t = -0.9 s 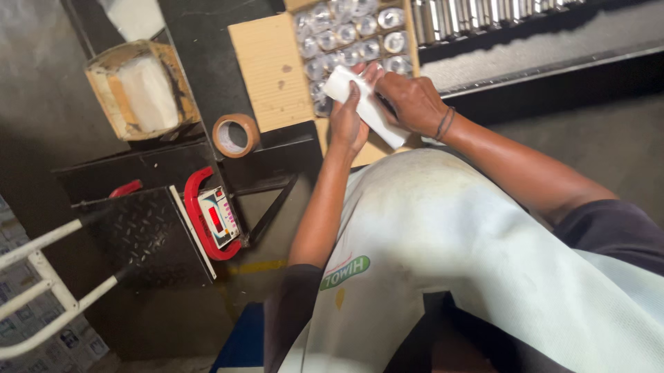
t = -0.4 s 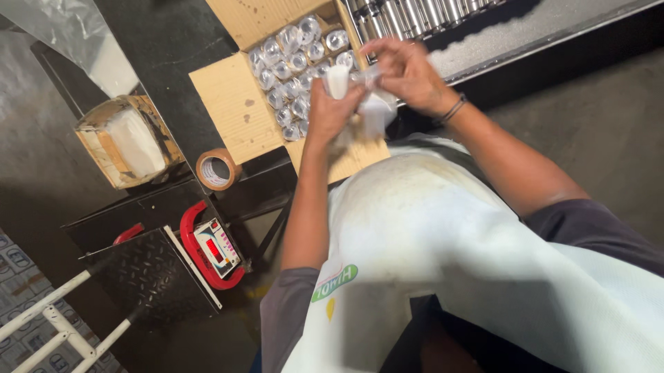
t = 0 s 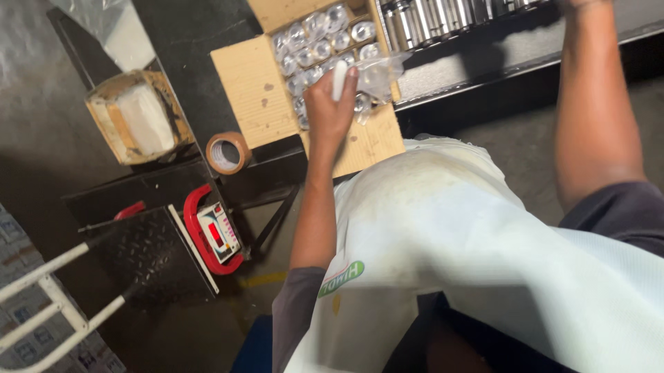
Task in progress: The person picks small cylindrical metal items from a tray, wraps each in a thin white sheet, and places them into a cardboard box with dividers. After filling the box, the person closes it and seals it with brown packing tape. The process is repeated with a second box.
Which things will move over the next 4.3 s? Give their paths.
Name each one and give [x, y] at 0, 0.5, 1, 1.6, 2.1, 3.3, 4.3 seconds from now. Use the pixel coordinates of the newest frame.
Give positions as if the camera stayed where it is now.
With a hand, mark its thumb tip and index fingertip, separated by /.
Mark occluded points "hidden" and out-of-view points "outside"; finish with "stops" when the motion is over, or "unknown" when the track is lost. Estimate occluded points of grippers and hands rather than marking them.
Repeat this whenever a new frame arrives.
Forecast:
stack of white sheets: [339, 81] [337, 107] [301, 136] [310, 133] [253, 128] [311, 169] [308, 163]
thin translucent plastic wrapper: [379, 76] [361, 92] [347, 110] [347, 110] hidden hidden hidden
small metal cylinder: hidden [367, 101] [345, 108] [345, 108] hidden hidden hidden
cardboard box with dividers: [327, 70] [327, 70] [327, 70] [338, 88] [329, 121] [336, 112] [319, 123]
brown packing tape roll: [227, 153] [227, 153] [227, 153] [227, 153] [227, 153] [227, 153] [353, 115]
left hand: [353, 70]/[353, 80] [330, 72]/[337, 74] [311, 131]/[312, 140] [321, 129]/[324, 132] [294, 136]/[230, 113] [352, 144]/[349, 115] [352, 138]/[322, 120]
right hand: outside [375, 90]/[365, 72] outside/[407, 4] [407, 110]/[405, 116] unknown

